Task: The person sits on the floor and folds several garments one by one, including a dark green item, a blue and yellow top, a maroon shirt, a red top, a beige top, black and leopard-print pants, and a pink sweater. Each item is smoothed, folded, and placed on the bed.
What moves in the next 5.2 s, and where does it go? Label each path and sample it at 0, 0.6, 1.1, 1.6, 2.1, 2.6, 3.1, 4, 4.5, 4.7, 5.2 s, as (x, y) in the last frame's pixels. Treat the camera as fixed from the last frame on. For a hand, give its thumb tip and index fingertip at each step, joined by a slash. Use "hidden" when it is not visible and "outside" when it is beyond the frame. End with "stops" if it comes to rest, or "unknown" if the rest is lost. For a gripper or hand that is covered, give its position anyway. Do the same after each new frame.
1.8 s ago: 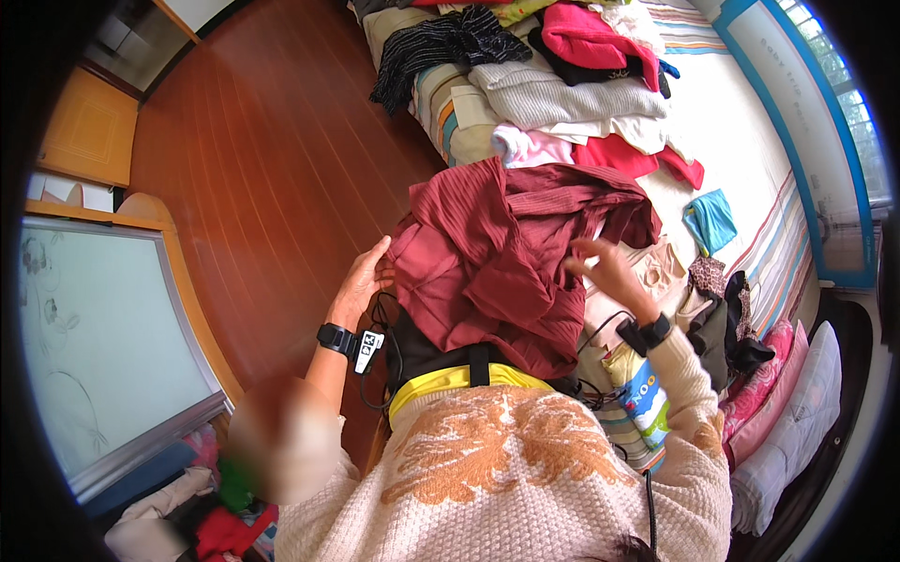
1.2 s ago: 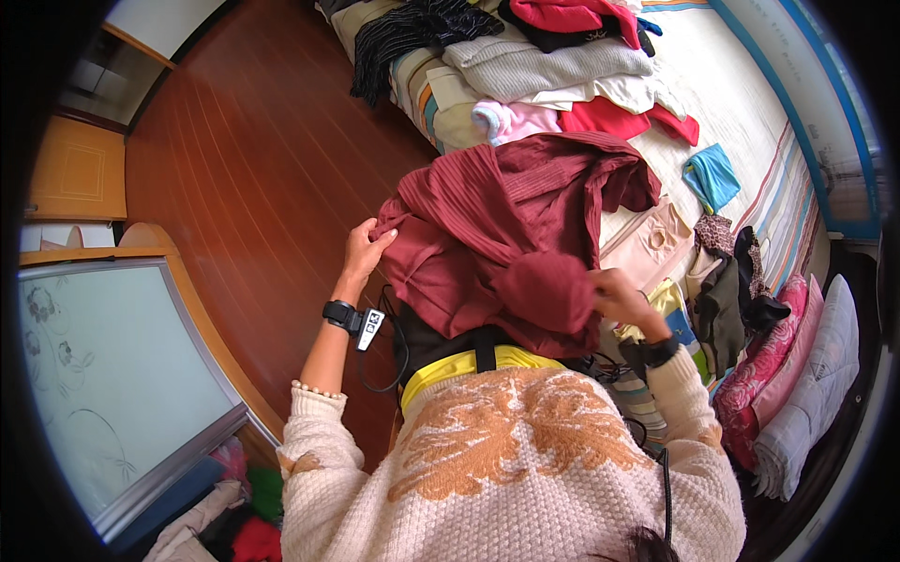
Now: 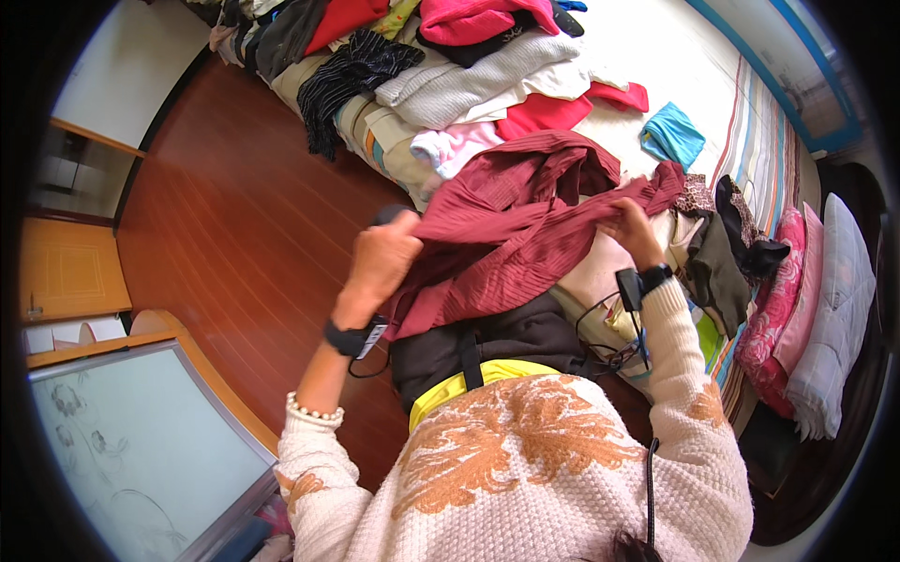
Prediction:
maroon ribbed shirt: (506, 239) (467, 258) (396, 97) (431, 190) (477, 209) (472, 198) (463, 196) (457, 165) (443, 170) (426, 159) (448, 179)
left hand: (402, 234)/(402, 229) (339, 318)/(357, 314) (153, 198)/(157, 186) (255, 336)/(243, 313) (427, 327)/(422, 319) (465, 304)/(457, 304) (478, 291)/(480, 287) (425, 248)/(427, 236) (429, 248)/(427, 237) (429, 251)/(426, 228) unknown
right hand: (617, 199)/(610, 200) (648, 249)/(635, 244) (695, 41)/(695, 26) (721, 83)/(702, 88) (604, 232)/(610, 203) (529, 317)/(517, 296) (500, 155)/(493, 137) (519, 6)/outside (387, 83)/(385, 64) (365, 43)/(363, 37) (456, 143)/(428, 126)

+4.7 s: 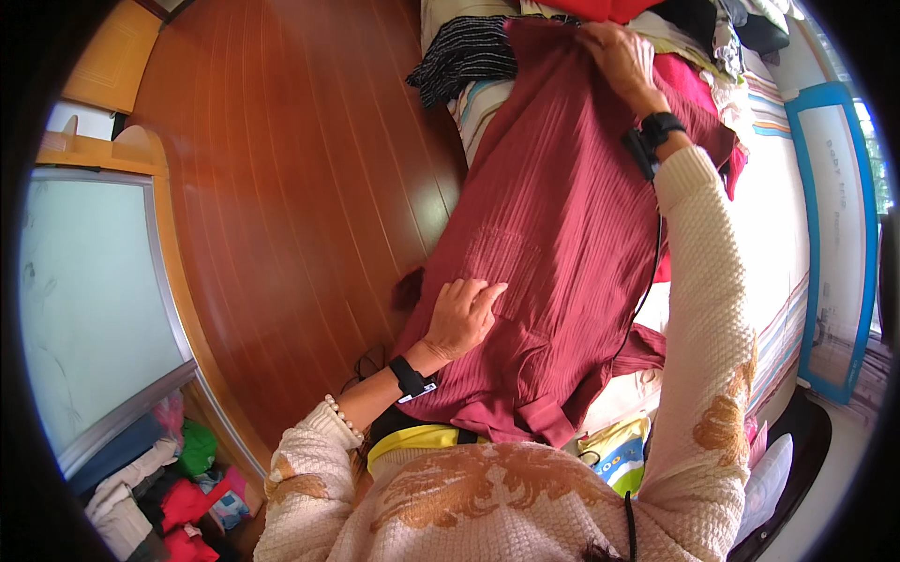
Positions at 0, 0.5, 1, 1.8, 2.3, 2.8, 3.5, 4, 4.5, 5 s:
maroon ribbed shirt: (555, 225) (556, 254) (571, 258) (571, 291) (571, 268) (564, 254) (574, 264) (545, 236) (603, 308) (555, 288)
right hand: (578, 43)/(581, 34) (584, 220)/(577, 188) (687, 374)/(678, 371) (733, 373)/(735, 370) (685, 372)/(677, 368) (703, 334)/(697, 332) (748, 382)/(754, 373) (701, 343)/(697, 344) (678, 380)/(673, 382) (597, 409)/(618, 384)

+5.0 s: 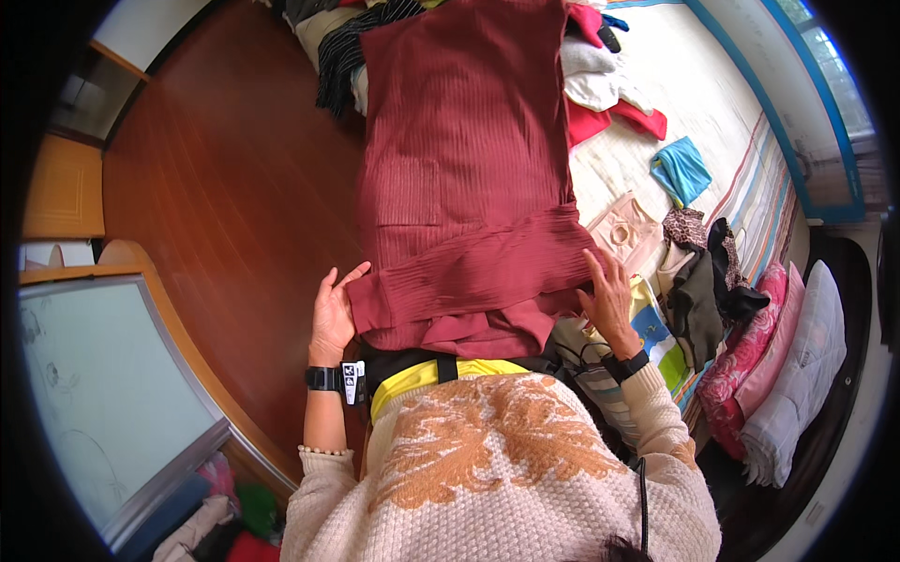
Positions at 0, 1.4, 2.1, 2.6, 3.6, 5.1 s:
maroon ribbed shirt: (468, 183) (457, 166) (460, 178) (465, 186) (466, 189) (458, 185)
left hand: (334, 270)/(370, 263) (365, 282)/(367, 270) (287, 260)/(292, 251) (369, 300)/(412, 277) (365, 306)/(389, 274) (415, 338)/(408, 287)
right hand: (584, 291)/(586, 252) (381, 287)/(358, 257) (384, 318)/(358, 290) (491, 332)/(477, 317) (610, 244)/(615, 233) (559, 297)/(546, 255)

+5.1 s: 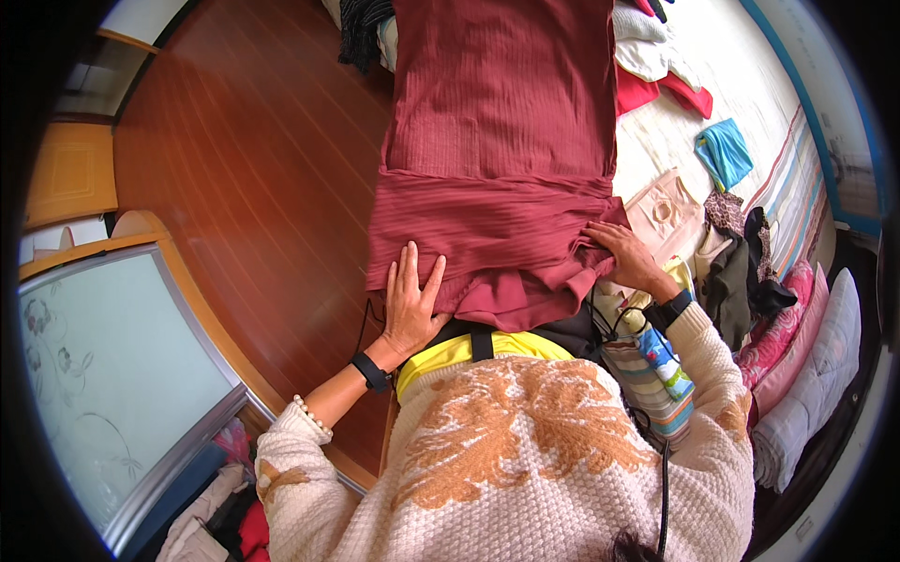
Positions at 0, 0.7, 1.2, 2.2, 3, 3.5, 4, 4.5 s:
maroon ribbed shirt: (499, 148) (502, 145) (503, 77) (491, 94) (492, 227) (490, 166) (487, 168) (491, 184)
left hand: (445, 308)/(442, 255) (403, 280)/(428, 256) (377, 60)/(387, 53) (348, 163)/(349, 158) (313, 264)/(322, 265) (371, 210)/(377, 213) (379, 241)/(375, 245) (368, 261)/(376, 260)
right hand: (597, 272)/(587, 227) (596, 271)/(576, 240) (636, 97)/(633, 89) (645, 154)/(641, 156) (667, 216)/(648, 197) (598, 163)/(616, 151) (602, 211)/(595, 215) (626, 212)/(628, 207)

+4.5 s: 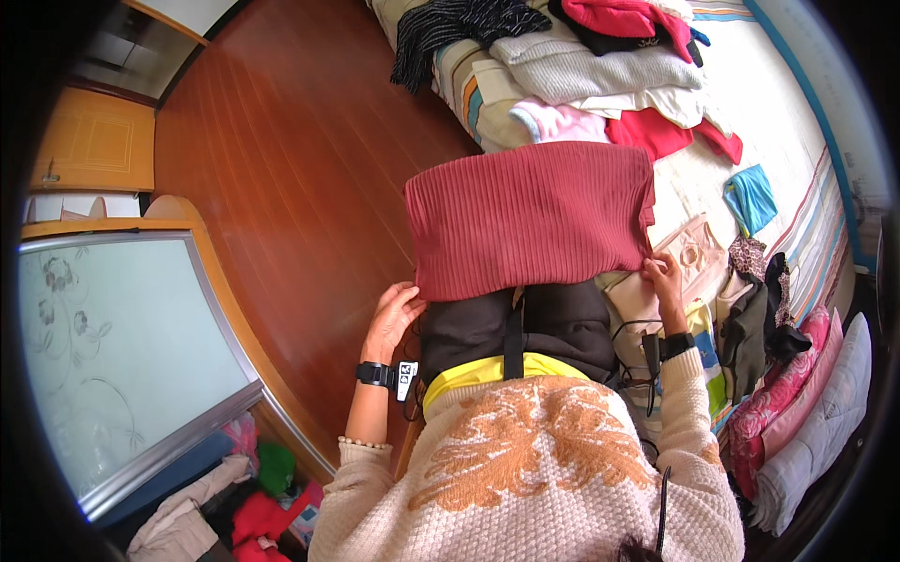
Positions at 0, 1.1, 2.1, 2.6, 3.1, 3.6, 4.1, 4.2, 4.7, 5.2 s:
maroon ribbed shirt: (532, 218) (556, 214) (557, 234) (554, 227) (548, 243) (553, 278) (559, 278) (565, 280) (594, 270) (725, 206)
left hand: (407, 279)/(415, 279) (551, 213)/(550, 191) (531, 275)/(530, 236) (505, 231)/(505, 220) (499, 236)/(523, 220) (508, 246)/(526, 241) (509, 250)/(524, 248) (517, 250)/(529, 250) (547, 244)/(584, 241) (585, 229)/(595, 238)
right hand: (654, 254)/(657, 248) (501, 273)/(497, 241) (575, 193)/(594, 162) (603, 220)/(615, 209) (601, 247)/(572, 239) (610, 290)/(581, 281) (617, 297)/(589, 278) (621, 297)/(592, 279) (644, 294)/(612, 280) (748, 218)/(734, 207)

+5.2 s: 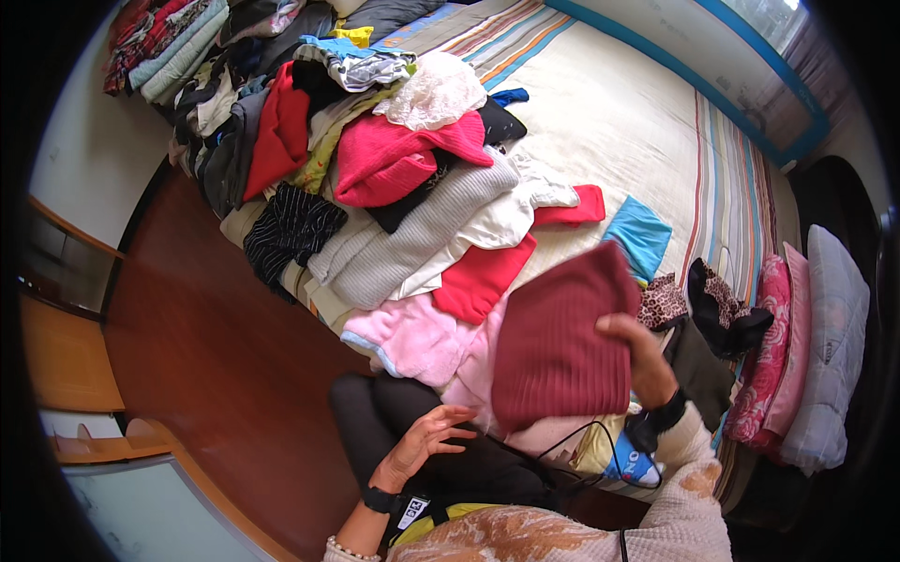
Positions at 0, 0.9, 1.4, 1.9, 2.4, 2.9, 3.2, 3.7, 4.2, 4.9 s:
maroon ribbed shirt: (565, 341) (592, 163) stops
red pants: (485, 275) (485, 275) (466, 385) (454, 465) (444, 438) (449, 432) (452, 433) (446, 426) (436, 449) (479, 453)
left hand: (442, 421)/(465, 411) (404, 431)/(418, 428) (372, 411)/(413, 404) (329, 481)/(375, 469) (349, 491)/(342, 477) (437, 447)/(398, 439) (384, 462)/(377, 448) (303, 494)/(291, 466) (357, 555)/(362, 549) outside
right hand: (607, 323)/(589, 315) (542, 248)/(541, 255) (433, 486)/(433, 471) (395, 535)/(388, 525) (482, 465)/(478, 468) (511, 373)/(492, 376) (557, 340)/(542, 327) (671, 249)/(659, 229) (520, 366)/(493, 334) (616, 471)/(608, 460)

